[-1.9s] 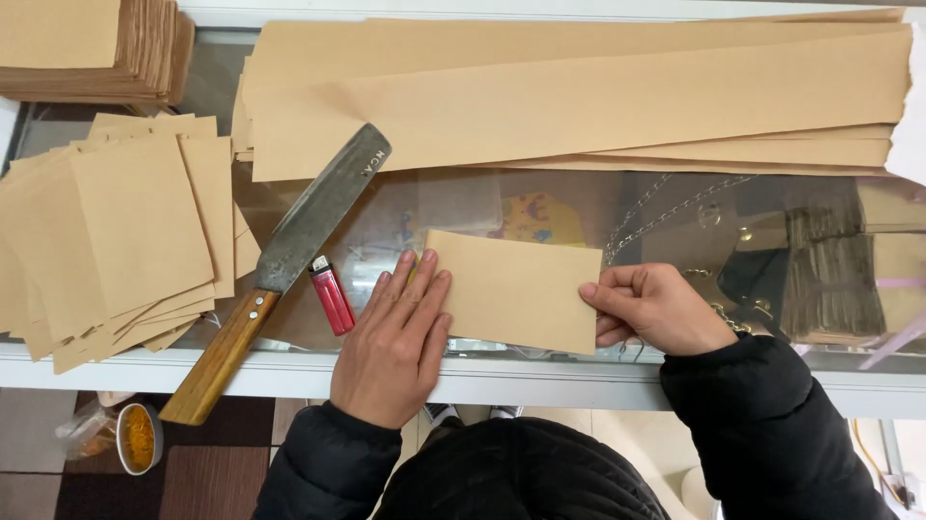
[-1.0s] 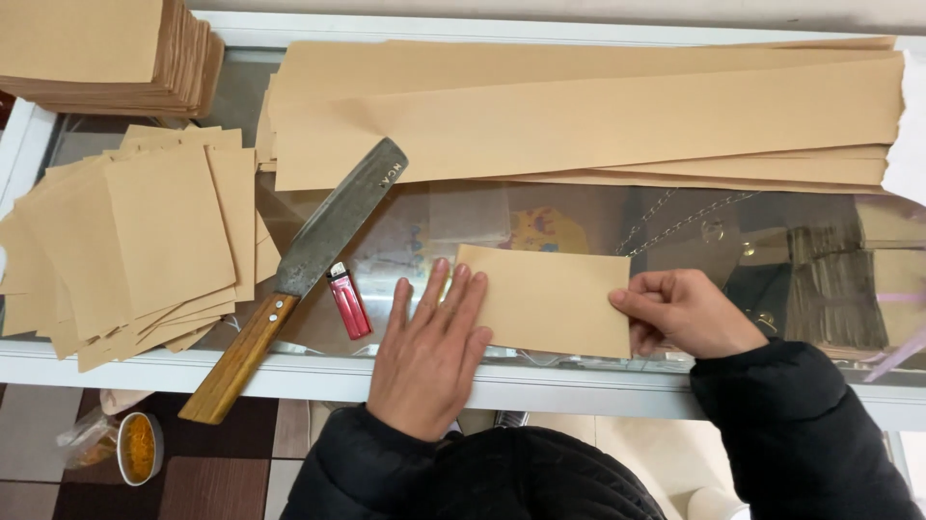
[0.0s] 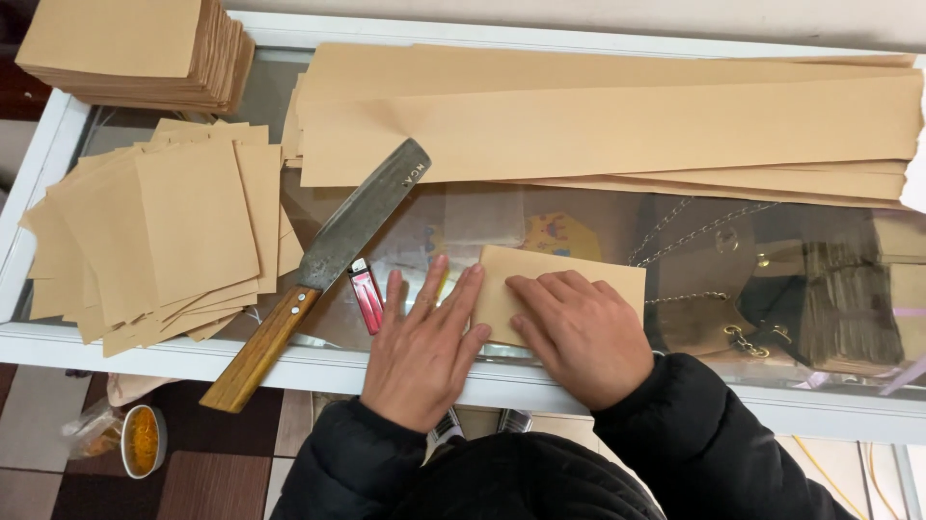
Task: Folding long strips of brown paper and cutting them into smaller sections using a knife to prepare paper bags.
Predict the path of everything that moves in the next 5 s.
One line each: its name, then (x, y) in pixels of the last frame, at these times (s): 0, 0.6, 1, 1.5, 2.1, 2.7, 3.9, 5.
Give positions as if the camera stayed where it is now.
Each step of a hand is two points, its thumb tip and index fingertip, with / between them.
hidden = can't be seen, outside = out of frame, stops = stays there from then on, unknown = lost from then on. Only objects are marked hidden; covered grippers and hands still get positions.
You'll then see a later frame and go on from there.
red lighter: (368, 298) (395, 290) (442, 282) (479, 261) (479, 235) (474, 308) (409, 323) (364, 346)
short folded brown paper: (557, 299) (559, 300) (557, 298) (558, 298) (556, 298) (559, 299) (569, 282) (487, 356)
left hand: (487, 331)/(479, 268) (406, 308)/(392, 283) (448, 304)/(441, 272) (475, 274)/(477, 260) (475, 250)/(473, 228) (464, 321)/(471, 303) (409, 331)/(369, 270) (378, 332)/(390, 325)
right hand: (514, 318)/(514, 285) (496, 338)/(498, 294) (490, 337)/(488, 295) (490, 339)/(486, 297) (492, 337)/(487, 298) (493, 338)/(492, 296) (601, 307)/(621, 296) (499, 378)/(497, 382)

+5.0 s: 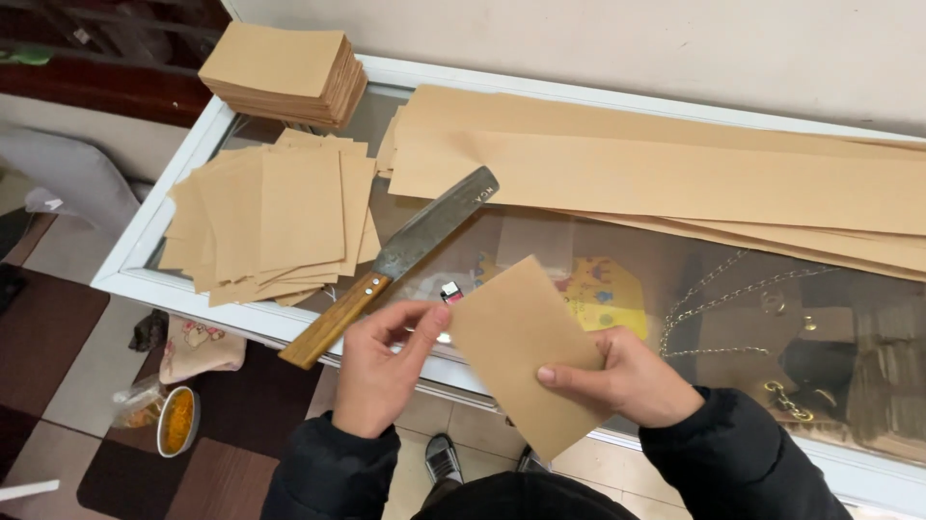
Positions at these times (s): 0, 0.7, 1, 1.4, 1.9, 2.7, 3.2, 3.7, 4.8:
large knife with wooden handle: (395, 260) (378, 255) (377, 280) (386, 303) (393, 308) (452, 301) (414, 317) (453, 318) (449, 315)
short folded brown paper: (532, 357) (576, 331) (597, 326) (618, 322) (612, 320) (539, 335) (578, 335) (546, 340) (528, 357)
left hand: (445, 312)/(453, 312) (359, 292)/(344, 243) (360, 313)/(339, 285) (368, 338)/(347, 302) (374, 344)/(350, 310) (444, 333)/(414, 300) (401, 350)/(373, 313) (446, 349)/(418, 311) (444, 346)/(418, 306)
right hand: (542, 376)/(538, 384) (582, 340)/(568, 350) (604, 334)/(589, 347) (624, 332)/(609, 340) (619, 329)/(606, 336) (544, 350)/(535, 355) (582, 350)/(574, 358) (552, 356)/(542, 363) (536, 371)/(527, 373)

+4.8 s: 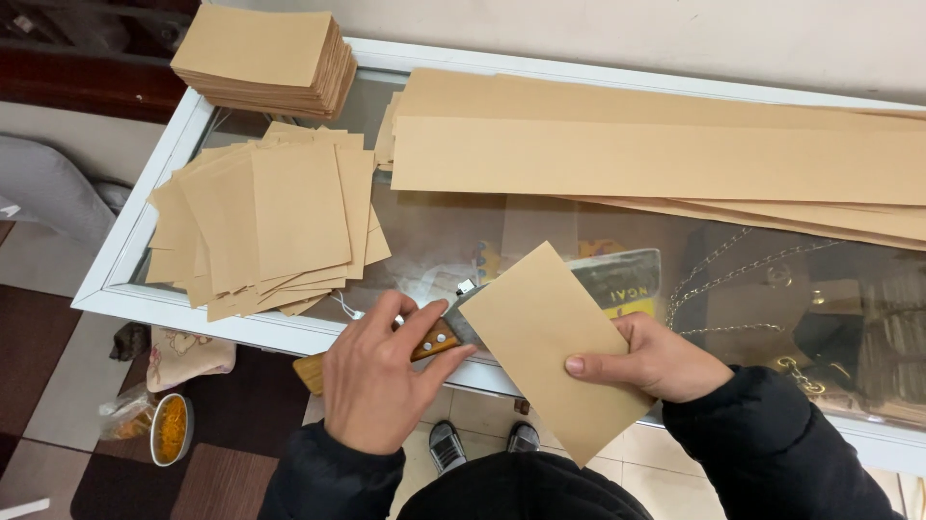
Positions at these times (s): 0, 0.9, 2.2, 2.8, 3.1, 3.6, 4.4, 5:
large knife with wooden handle: (475, 315) (465, 312) (420, 275) (420, 275) (420, 275) (364, 264) (475, 310) (475, 310)
short folded brown paper: (560, 352) (563, 365) (516, 278) (275, 208) (290, 197) stops
long brown paper strip: (676, 160) (676, 160) (676, 160) (676, 160) (676, 160) (697, 158) (593, 282) (537, 280)
left hand: (474, 348)/(442, 307) (462, 351)/(435, 303) (436, 315)/(397, 252) (250, 255)/(199, 207) (355, 289)/(328, 239) (364, 302)/(353, 264) (465, 251)/(473, 238) (390, 260)/(387, 261)
right hand: (569, 366)/(555, 367) (577, 380)/(565, 377) (529, 282)/(505, 289) (489, 297)/(461, 295) (552, 232)/(558, 204) (556, 164)/(558, 153) (622, 274)/(627, 189) (807, 322)/(862, 284)

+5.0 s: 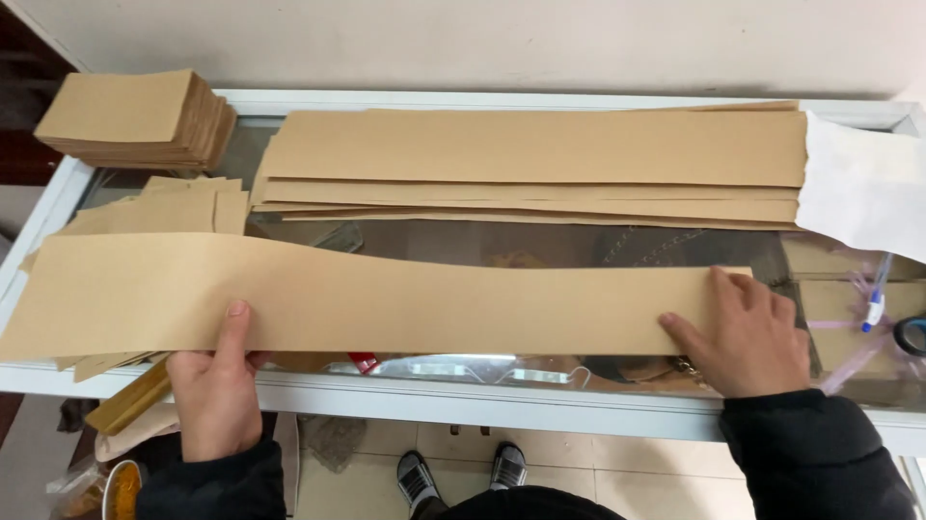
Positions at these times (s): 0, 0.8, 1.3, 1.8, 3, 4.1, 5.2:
long brown paper strip: (391, 306) (381, 281) (461, 309) stops
left hand: (237, 304)/(246, 305) (292, 278)/(299, 268) (465, 362)/(491, 303) (468, 368)/(488, 303) (549, 387)/(512, 296) (529, 357)/(523, 301) (531, 353)/(519, 300)
right hand: (662, 314)/(713, 271) (653, 324)/(691, 304) (588, 340)/(631, 322) (583, 348)/(622, 304) (599, 337)/(588, 338) (604, 342)/(595, 353) (599, 330)/(616, 349)

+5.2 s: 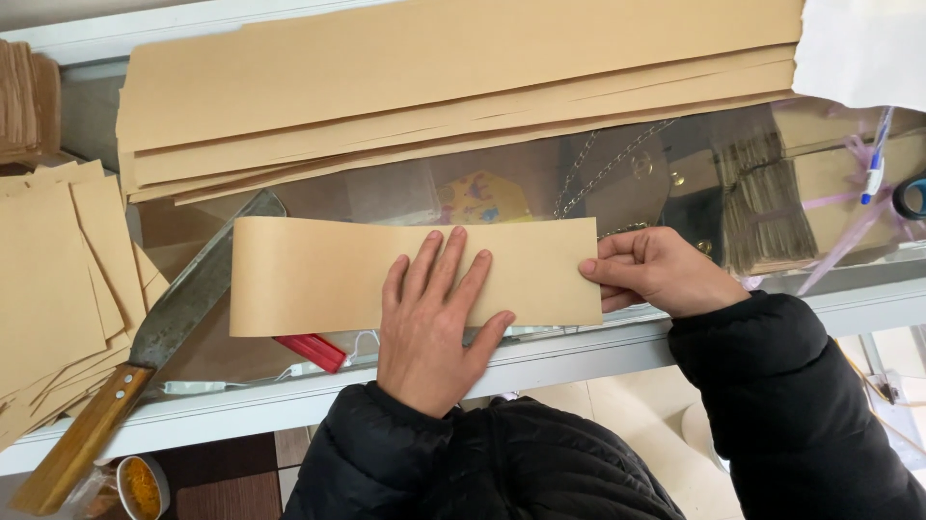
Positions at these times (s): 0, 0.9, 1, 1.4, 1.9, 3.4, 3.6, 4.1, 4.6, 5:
red lighter: (311, 348) (328, 328) (329, 326) (336, 318) (284, 329) (284, 329) (284, 329) (301, 308) (334, 306) (370, 284)
long brown paper strip: (417, 276) (540, 259) (558, 257) (575, 247) (534, 271) stops
left hand: (509, 313)/(486, 254) (426, 319)/(410, 261) (420, 323)/(407, 264) (346, 336)/(328, 311) (418, 332)/(413, 274) (414, 353)/(398, 289) (415, 351)/(397, 287) (301, 328)/(278, 280) (327, 323)/(321, 292) (354, 301)/(365, 283)
right hand: (579, 265)/(601, 283) (699, 246)/(728, 266) (717, 237)/(739, 262) (722, 237)/(749, 261) (690, 244)/(729, 263) (552, 271)/(544, 249) (418, 312)/(409, 280) (402, 332)/(395, 286) (393, 323)/(381, 283) (396, 326)/(384, 286)

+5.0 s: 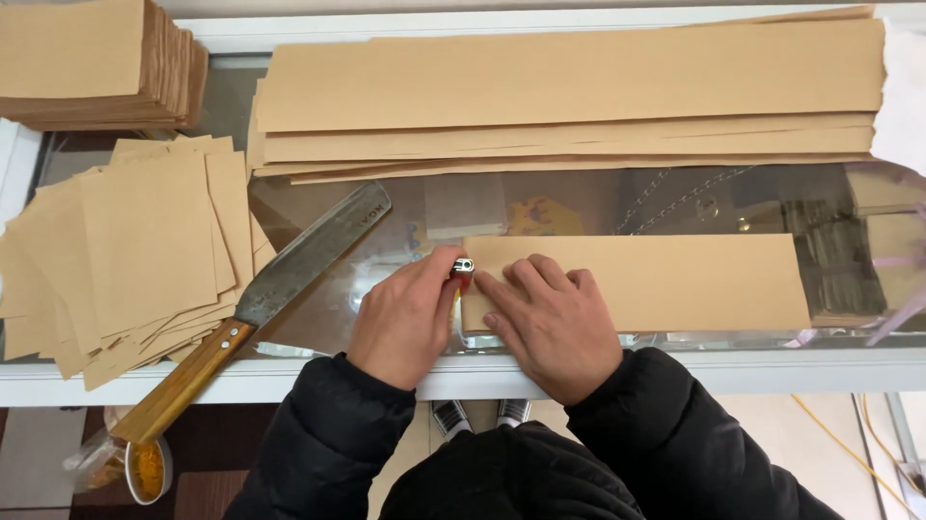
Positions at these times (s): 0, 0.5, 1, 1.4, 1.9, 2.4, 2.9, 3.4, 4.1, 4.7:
red lighter: (462, 276) (460, 223) (460, 255) (462, 309) (399, 313) (393, 310) stops
long brown paper strip: (631, 283) (632, 283) (633, 285) (634, 285) (636, 287) (623, 289) (632, 304) (593, 352) (415, 401) (474, 362)
left hand: (457, 285)/(469, 270) (455, 233)/(456, 218) (458, 271)/(458, 246) (452, 323)/(460, 307) (401, 323)/(382, 271) (477, 278)/(452, 237) (474, 286)/(466, 263) (443, 299)/(438, 272) (357, 381)/(367, 375) (282, 337)/(270, 321)
right hand: (487, 316)/(476, 279) (488, 313)/(474, 279) (492, 308)/(481, 279) (493, 308)/(483, 278) (529, 300)/(524, 251) (576, 289)/(589, 237) (576, 306)/(589, 252) (550, 330)/(561, 315) (441, 410)/(450, 418) (467, 383)/(481, 382)

